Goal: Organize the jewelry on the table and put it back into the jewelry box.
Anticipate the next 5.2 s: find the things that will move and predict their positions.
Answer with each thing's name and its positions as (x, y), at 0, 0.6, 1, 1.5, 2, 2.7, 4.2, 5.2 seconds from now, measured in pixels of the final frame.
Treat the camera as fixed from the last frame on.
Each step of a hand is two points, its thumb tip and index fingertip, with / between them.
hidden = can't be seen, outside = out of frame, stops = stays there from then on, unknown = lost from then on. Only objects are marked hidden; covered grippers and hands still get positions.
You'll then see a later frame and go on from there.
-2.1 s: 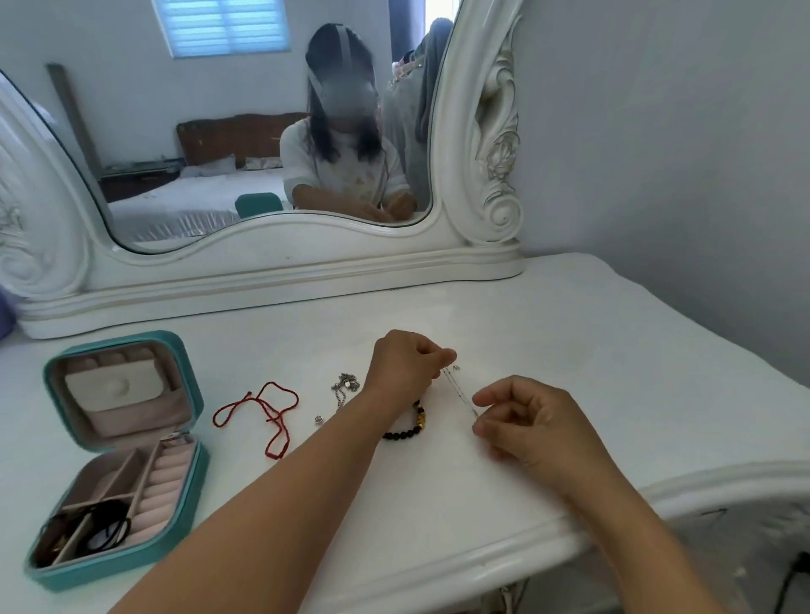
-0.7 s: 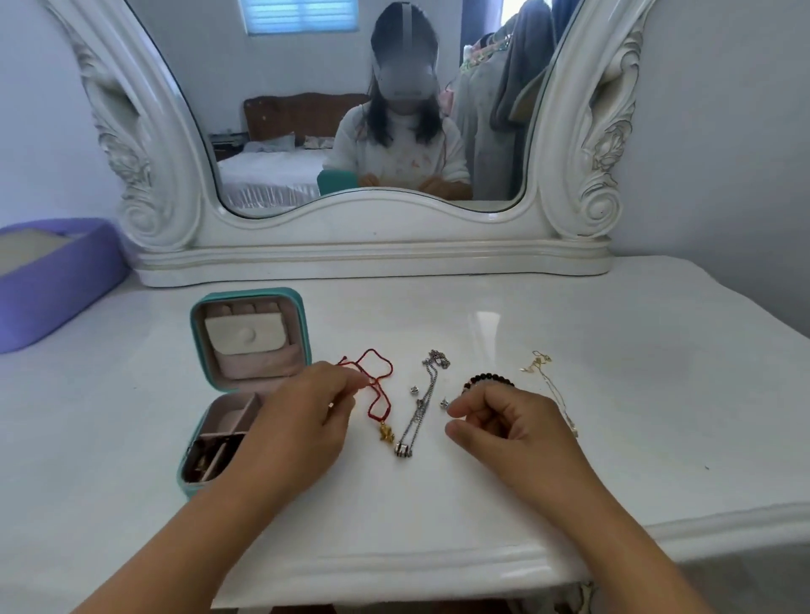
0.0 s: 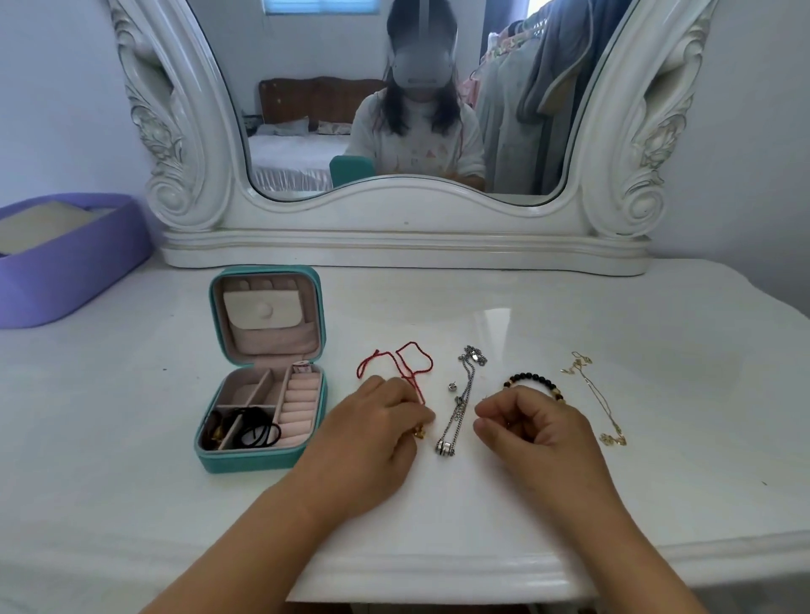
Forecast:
red cord necklace: (405, 368) (405, 368) (405, 368) (405, 368) (405, 368) (405, 368) (371, 357) (224, 361)
left hand: (405, 428)/(436, 419) (451, 378)/(474, 356) (439, 385)/(453, 384) (460, 398)/(468, 399) (468, 407)/(467, 363) (469, 428)/(476, 380) (370, 333)/(380, 305) (205, 370)/(225, 346)
right hand: (474, 424)/(473, 420) (503, 413)/(499, 397) (500, 399)/(496, 382) (479, 399)/(477, 410) (467, 411)/(447, 399) (468, 426)/(457, 429) (378, 372)/(352, 339) (237, 353)/(216, 357)

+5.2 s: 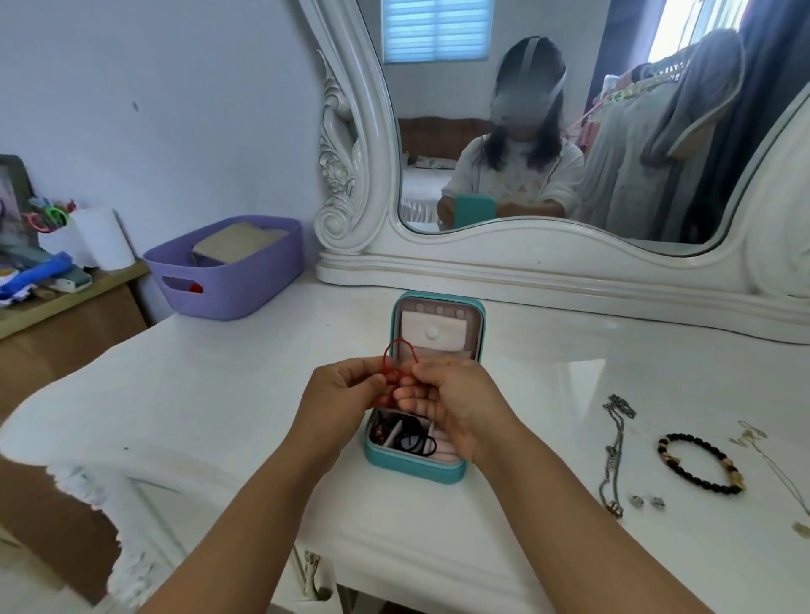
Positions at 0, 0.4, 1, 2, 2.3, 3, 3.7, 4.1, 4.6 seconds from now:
red cord necklace: (395, 373) (393, 376) (396, 393) (405, 381) (416, 381) (436, 386) (418, 382) stops
black beaded bracelet: (700, 463) (700, 463) (700, 463) (700, 463) (700, 463) (700, 463) (700, 463) (703, 465) (678, 452)
left hand: (380, 379)/(402, 361) (394, 391)/(403, 373) (376, 416)/(405, 397) (394, 380)/(403, 371) (411, 389)/(431, 379) (425, 387)/(441, 378) (659, 447)/(658, 431) (699, 477)/(685, 468) (682, 461)/(676, 449)
right hand: (409, 368)/(395, 369) (396, 376)/(392, 368) (423, 398)/(389, 392) (402, 384)/(402, 388) (421, 392)/(410, 397) (556, 387)/(556, 394) (748, 450)/(747, 455) (775, 462)/(776, 466) (687, 459)/(689, 467)

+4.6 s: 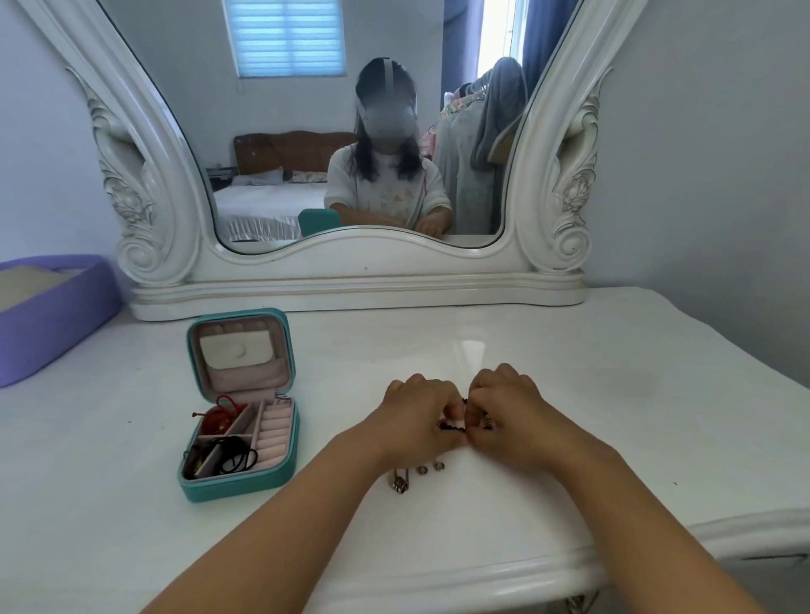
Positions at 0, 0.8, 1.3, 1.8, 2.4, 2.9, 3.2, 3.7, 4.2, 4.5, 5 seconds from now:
black beaded bracelet: (461, 417) (428, 376) (282, 387) (229, 392) (247, 412) (248, 418) stops
left hand: (462, 424)/(460, 415) (430, 375)/(422, 388) (282, 387)/(296, 370) (238, 404)/(238, 395) (237, 403)/(249, 395) (231, 418)/(242, 406) (231, 415)/(242, 407) (187, 412)/(206, 391) (379, 391)/(388, 388) (493, 426)/(502, 420) (503, 425)/(516, 424)
right hand: (466, 421)/(466, 427) (435, 348)/(425, 334) (292, 392)/(274, 390) (236, 388)/(217, 363) (249, 406)/(239, 398) (256, 407)/(244, 399) (250, 417)/(239, 414) (277, 382)/(252, 386) (437, 390)/(431, 395) (547, 442)/(545, 439) (548, 460)/(549, 463)

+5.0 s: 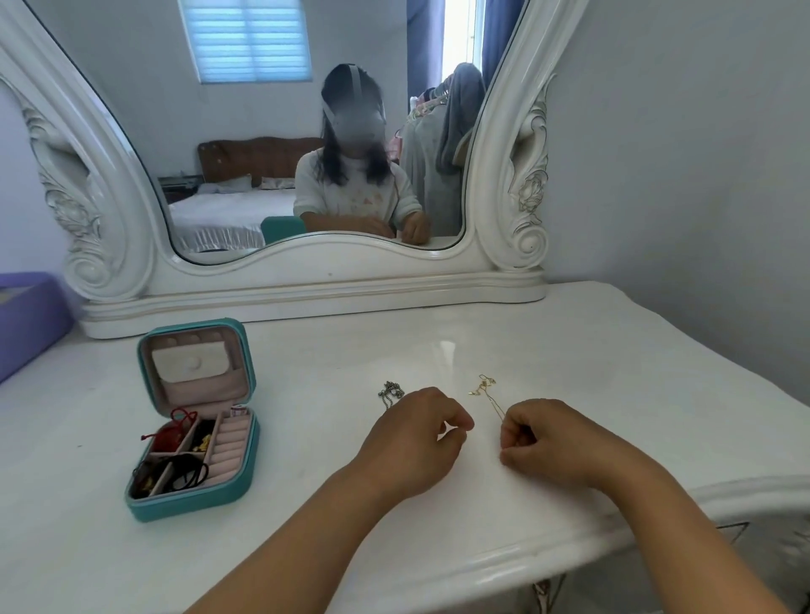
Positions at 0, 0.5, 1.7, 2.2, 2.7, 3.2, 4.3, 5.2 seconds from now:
thin gold necklace: (496, 405) (445, 368) (224, 361) (201, 359) (159, 385) (168, 413) (198, 425) hidden
left hand: (463, 421)/(476, 419) (468, 397)/(462, 357) (193, 326)/(194, 337) (179, 332)/(185, 339) (125, 370)/(135, 385) (137, 393)/(141, 407) (160, 430)/(171, 414) (174, 437)/(181, 429)
right hand: (507, 452)/(508, 456) (439, 352)/(445, 357) (209, 376)/(202, 388) (164, 379)/(164, 380) (135, 387)/(132, 395) (130, 391)/(124, 398) (197, 408)/(184, 407) (185, 416)/(172, 429)

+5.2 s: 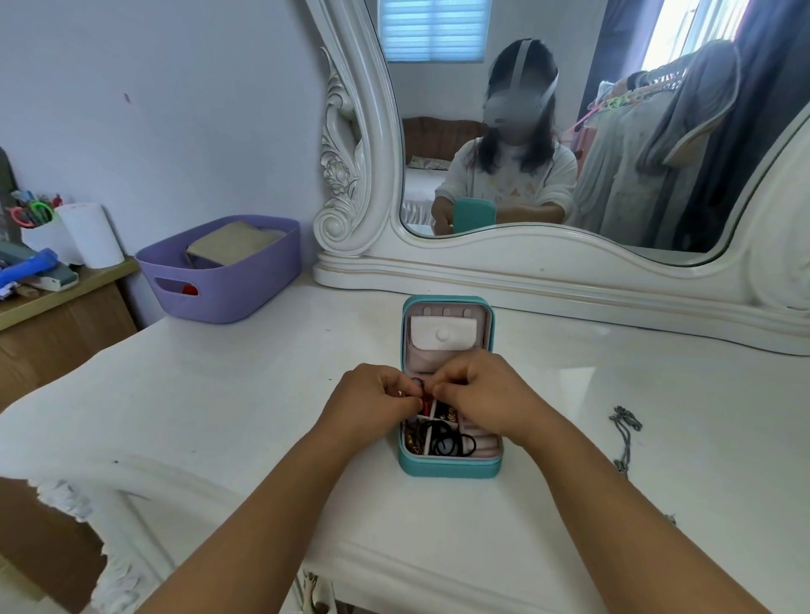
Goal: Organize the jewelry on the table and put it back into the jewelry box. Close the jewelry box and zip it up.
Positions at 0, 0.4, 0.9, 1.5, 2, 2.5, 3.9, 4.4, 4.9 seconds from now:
teal jewelry box: (449, 387) (449, 387) (449, 387) (449, 387) (449, 387) (449, 387) (449, 387) (449, 387) (451, 420)
silver pendant necklace: (624, 443) (624, 443) (624, 443) (652, 431) (652, 442) (742, 473) (804, 487) stops
left hand: (419, 401)/(427, 395) (447, 374)/(452, 373) (673, 556)/(649, 506) (682, 482)/(702, 488) outside outside (758, 417)/(768, 417) (425, 349)/(406, 306) (399, 340)/(406, 324)
right hand: (434, 385)/(420, 393) (539, 387)/(533, 389) (662, 531)/(653, 510) (720, 507)/(714, 503) outside outside (788, 437)/(796, 450) (496, 361)/(503, 329) (507, 345)/(489, 345)

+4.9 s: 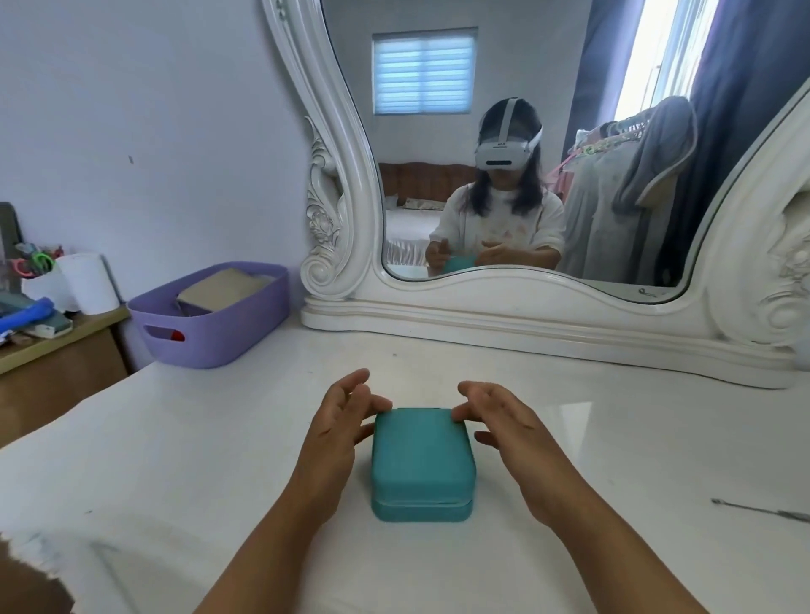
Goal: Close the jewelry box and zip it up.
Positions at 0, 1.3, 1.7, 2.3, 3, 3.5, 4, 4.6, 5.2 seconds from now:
teal jewelry box: (423, 462) (458, 481) (456, 484) (442, 455) (427, 410) (466, 410) (468, 407) (467, 380) (470, 453)
left hand: (367, 383)/(376, 367) (449, 529)/(460, 418) (444, 528)/(460, 420) (433, 506)/(440, 403) (448, 463)/(414, 378) (484, 476)/(431, 371) (450, 441)/(437, 438) (435, 421)/(437, 424) (406, 402)/(410, 405)
right hand: (469, 387)/(453, 387) (522, 447)/(503, 445) (531, 452)/(512, 444) (516, 427)/(510, 437) (489, 401)/(499, 419) (490, 392)/(489, 380) (489, 392)/(496, 381) (479, 384)/(518, 360) (505, 433)/(459, 401)

